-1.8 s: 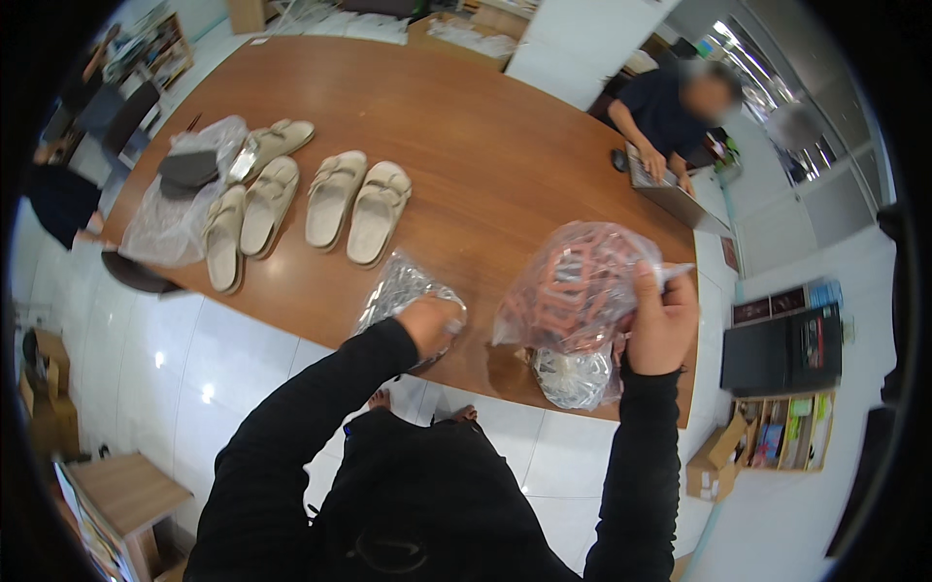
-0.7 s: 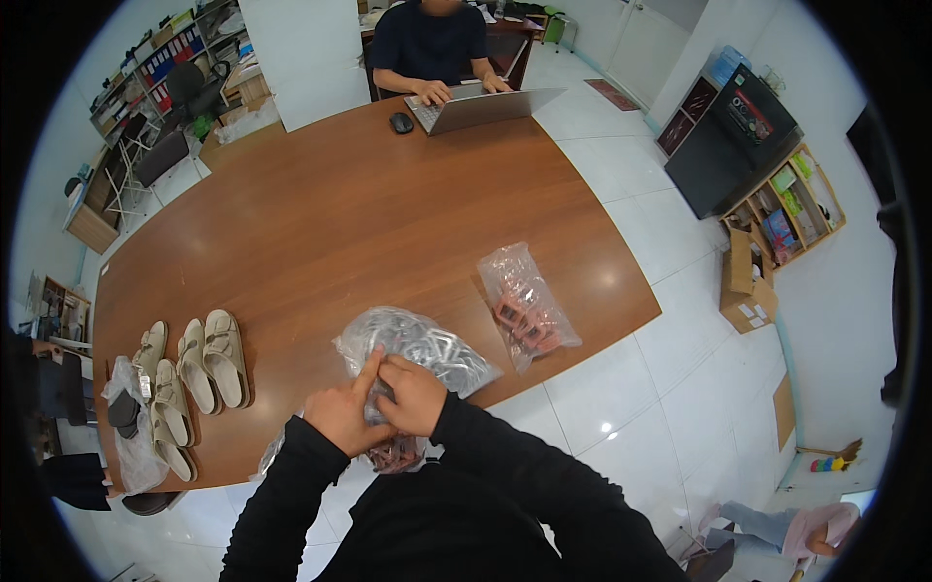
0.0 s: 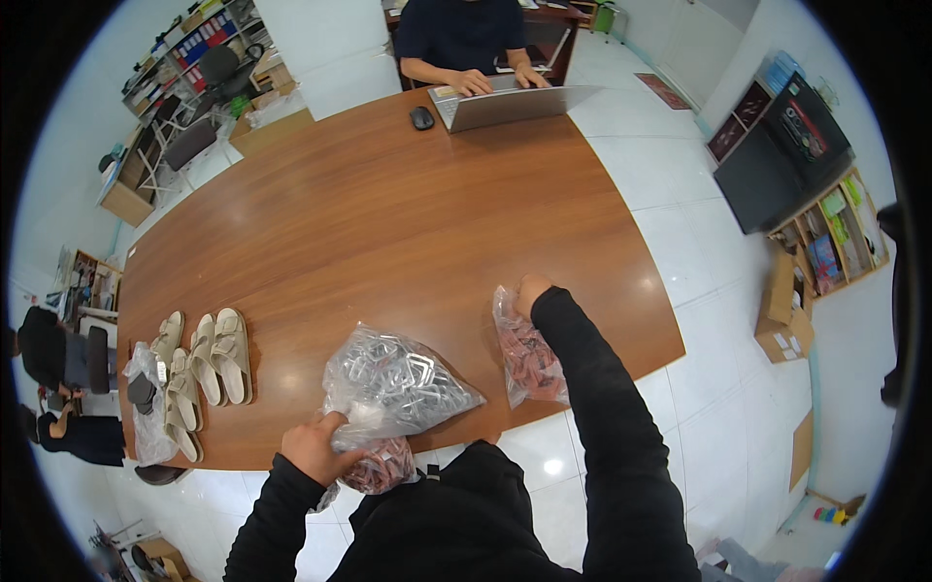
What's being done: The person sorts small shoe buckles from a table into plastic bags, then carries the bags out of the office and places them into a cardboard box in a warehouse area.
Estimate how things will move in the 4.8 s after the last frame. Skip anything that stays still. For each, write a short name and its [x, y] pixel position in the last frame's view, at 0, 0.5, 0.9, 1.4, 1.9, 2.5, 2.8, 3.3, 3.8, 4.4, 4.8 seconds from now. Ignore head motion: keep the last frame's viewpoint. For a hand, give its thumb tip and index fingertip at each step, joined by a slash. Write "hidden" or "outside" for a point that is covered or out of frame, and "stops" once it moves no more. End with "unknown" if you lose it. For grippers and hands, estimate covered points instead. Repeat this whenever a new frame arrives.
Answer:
labelled bag of dark metal buckles: [325, 496] hidden hidden hidden hidden hidden hidden [615, 500] [703, 472] [793, 404] hidden
large bag of pink buckles: [379, 464] [357, 490] [363, 547] outside outside outside [483, 578] [632, 516] [727, 491] [803, 423] [824, 415]
large bag of silver buckles: [393, 386] [378, 476] outside outside outside outside outside [662, 577] [754, 531] [827, 447] [841, 444]
small bag of pink buckles: [527, 354] [544, 498] outside outside outside outside outside outside [728, 548] [851, 421] hidden
left hand: [366, 455]/[343, 428] [335, 471]/[335, 451] [349, 537]/[371, 520] outside outside outside [493, 570]/[512, 564] [588, 552]/[603, 540] [703, 522]/[713, 516] [791, 446]/[796, 442] [814, 430]/[818, 427]
right hand: [509, 304]/[520, 299] [574, 512]/[581, 507] outside outside outside outside outside outside/[630, 575] [697, 546]/[704, 532] [831, 436]/[835, 411] [843, 399]/[837, 394]

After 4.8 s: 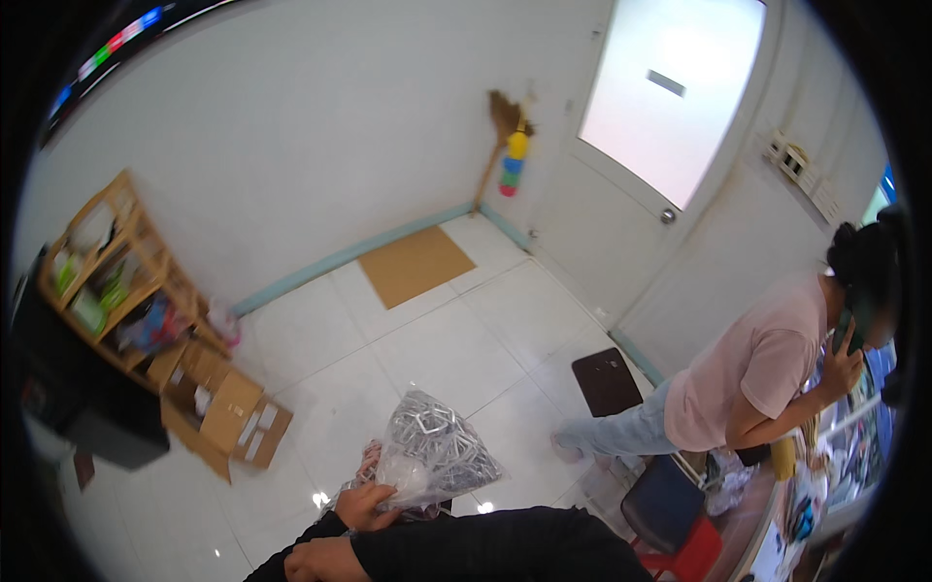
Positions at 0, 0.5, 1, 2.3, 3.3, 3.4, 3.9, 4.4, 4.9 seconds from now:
labelled bag of dark metal buckles: hidden hidden hidden [428, 267] hidden hidden hidden [361, 303] hidden
large bag of pink buckles: [371, 461] [394, 368] hidden [470, 269] [439, 286] [434, 286] [429, 280] [399, 305] [324, 337]
large bag of silver buckles: [434, 451] [445, 395] [462, 408] [504, 303] [473, 319] [467, 318] [463, 314] [435, 341] [371, 360]
white door with frosted glass: [644, 153] [644, 153] [644, 153] [644, 153] [576, 163] [576, 163] [572, 165] [512, 174] [394, 167]
left hand: [401, 511]/[396, 490] [385, 419]/[391, 400] [409, 391]/[421, 377] [448, 301]/[458, 293] [415, 322]/[432, 306] [408, 322]/[426, 307] [399, 319]/[414, 308] [369, 346]/[384, 337] [314, 379]/[326, 364]
right hand: outside [271, 415]/[268, 409] [302, 327]/[307, 330] [577, 304]/[575, 310] [601, 246]/[610, 261] [598, 248]/[610, 261] [562, 264]/[569, 287] [531, 313]/[537, 319] [421, 258]/[426, 267]

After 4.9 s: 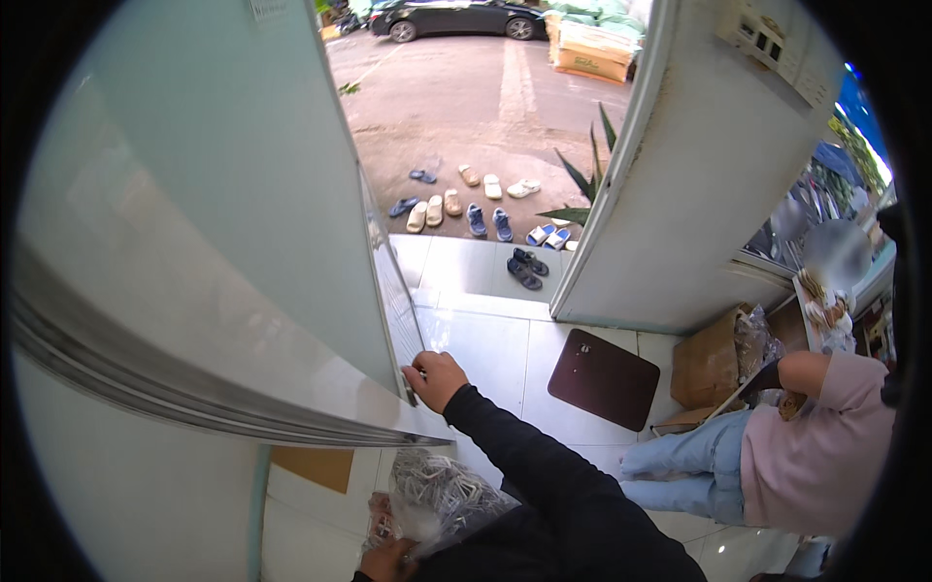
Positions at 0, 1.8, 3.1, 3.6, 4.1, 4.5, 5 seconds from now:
labelled bag of dark metal buckles: hidden hidden [512, 141] [471, 123] [458, 121] [459, 119] [437, 114]
large bag of pink buckles: [382, 518] [527, 185] [537, 163] [501, 136] [487, 127] [486, 125] [463, 116]
large bag of silver buckles: [443, 499] [542, 224] [537, 192] [508, 154] [500, 142] [500, 137] [480, 127]
small bag of pink buckles: hidden hidden [474, 127] [430, 122] [434, 124] [437, 122] [417, 118]
white door with frosted glass: [291, 291] [396, 380] [393, 370] [504, 216] [581, 127] [565, 105] [548, 87]
left hand: [417, 561]/[412, 540] [501, 200]/[514, 200] [503, 165]/[514, 168] [476, 144]/[486, 147] [468, 137]/[477, 138] [466, 133]/[475, 134] [449, 126]/[458, 127]
right hand: [406, 371]/[416, 373] [455, 429]/[452, 436] [355, 477]/[326, 501] [522, 396]/[532, 425] [600, 352]/[612, 367] [604, 292]/[613, 303] [612, 274]/[622, 282]

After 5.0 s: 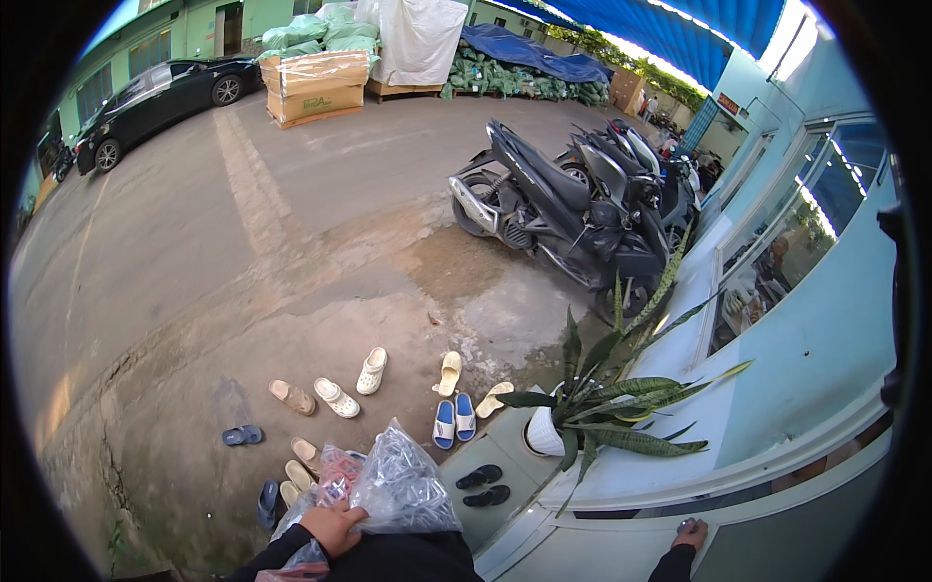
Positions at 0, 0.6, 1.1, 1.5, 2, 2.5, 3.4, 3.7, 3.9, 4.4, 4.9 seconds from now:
labelled bag of dark metal buckles: [296, 514] [268, 544] [255, 552] [239, 558] [220, 549] [220, 553] [207, 569] [170, 509] [157, 467] [147, 390] [140, 365]
large bag of pink buckles: [338, 476] [300, 491] [274, 499] [247, 502] [193, 498] [194, 518] [179, 528] [159, 476] [154, 434] [161, 347] [152, 325]
large bag of silver buckles: [400, 486] [356, 492] [325, 497] [290, 488] [203, 456] [190, 471] [179, 481] [174, 438] [174, 400] [184, 329] [172, 305]
small bag of pink buckles: [297, 569] outside outside outside [273, 576] [196, 574] outside [164, 541] [132, 483] [109, 390] [103, 360]
white door with frosted glass: [743, 541] [506, 559] [506, 559] hidden hidden hidden hidden hidden hidden hidden hidden
left hand: [361, 536]/[366, 517] [336, 544]/[337, 527] [315, 548]/[316, 533] [291, 544]/[287, 528] [234, 502]/[224, 491] [231, 521]/[220, 510] [211, 524]/[200, 520] [189, 484]/[181, 476] [181, 446]/[175, 437] [177, 369]/[178, 355] [166, 338]/[169, 330]
right hand: [691, 524]/[700, 522] [698, 495]/[707, 499] [618, 463]/[629, 460] [516, 469]/[525, 460] [282, 408]/[280, 399] [196, 560]/[186, 574] [209, 568]/outside [174, 536]/[157, 552] [144, 476]/[123, 485] [120, 383]/[104, 386] [109, 353]/[99, 361]

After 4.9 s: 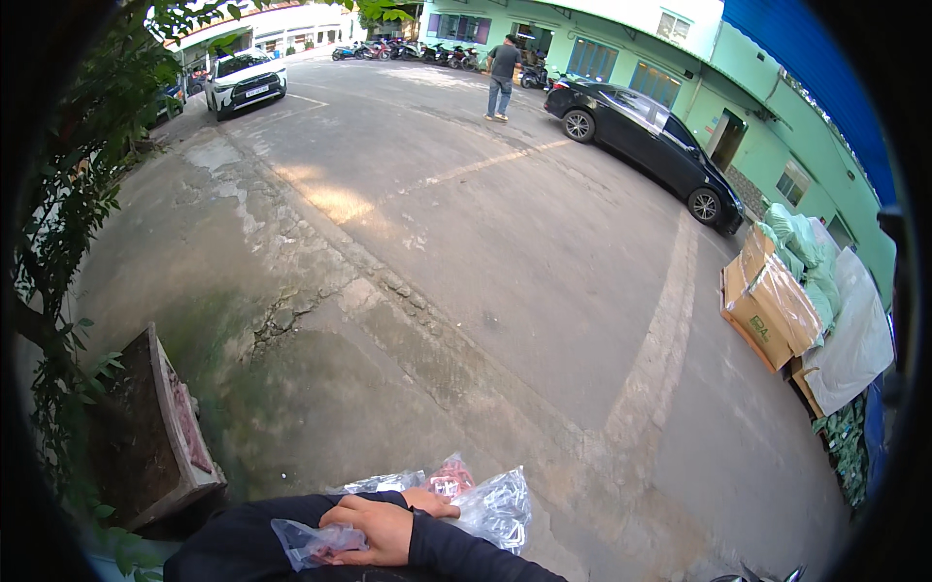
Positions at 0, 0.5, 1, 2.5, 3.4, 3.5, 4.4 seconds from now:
labelled bag of dark metal buckles: [384, 485] [390, 377] [384, 272] [381, 154] [370, 112] [367, 112] [360, 95]
large bag of pink buckles: [451, 479] [446, 367] [410, 267] [383, 153] [372, 112] [371, 113] [361, 95]
large bag of silver buckles: [494, 511] [486, 382] [418, 247] [374, 150] [366, 110] [366, 111] [356, 95]
small bag of pink buckles: [320, 544] [366, 350] [472, 200] [445, 113] [425, 101] [423, 97] [402, 85]
left hand: [442, 529]/[456, 517] [442, 403]/[454, 397] [397, 259]/[397, 254] [375, 150]/[367, 153] [366, 110]/[361, 112] [366, 111]/[360, 113] [357, 93]/[353, 96]
right hand: [339, 558]/[316, 518] [380, 357]/[365, 345] [484, 193]/[478, 196] [447, 111]/[448, 112] [427, 100]/[429, 100] [425, 97]/[427, 97] [404, 84]/[405, 84]

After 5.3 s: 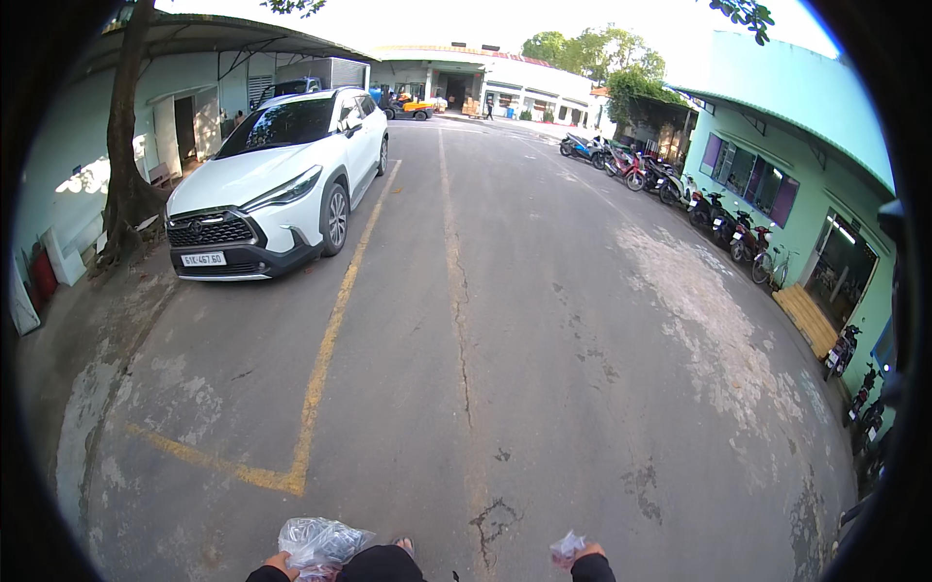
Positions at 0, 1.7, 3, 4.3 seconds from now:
large bag of silver buckles: [322, 544] [468, 231] [486, 181] [480, 154]
small bag of pink buckles: [568, 549] hidden [537, 172] [523, 162]
left hand: [297, 569]/[287, 554] [466, 230]/[456, 230] [485, 180]/[480, 181] [479, 152]/[475, 153]
right hand: [573, 552]/[578, 552] [564, 254]/[565, 257] [541, 173]/[542, 173] [524, 161]/[525, 163]

